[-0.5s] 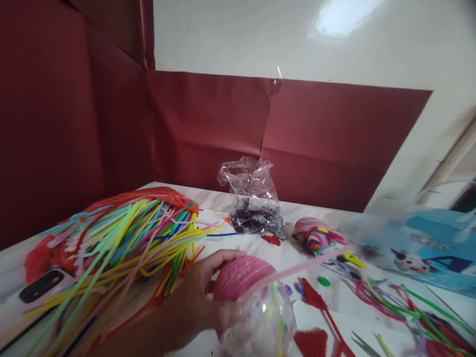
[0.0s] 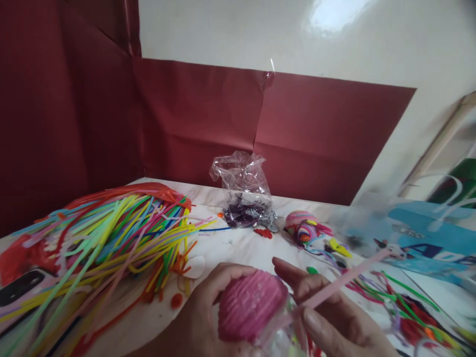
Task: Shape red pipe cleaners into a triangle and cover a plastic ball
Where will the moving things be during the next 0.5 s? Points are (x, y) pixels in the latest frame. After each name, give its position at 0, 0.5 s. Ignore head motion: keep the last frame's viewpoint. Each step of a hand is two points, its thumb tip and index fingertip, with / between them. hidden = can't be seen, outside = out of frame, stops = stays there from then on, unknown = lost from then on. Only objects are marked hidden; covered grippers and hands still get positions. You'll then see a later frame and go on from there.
plastic ball partly covered in pink pipe cleaners: (257, 317) (261, 329)
left hand: (263, 356)/(265, 280) outside/(270, 291)

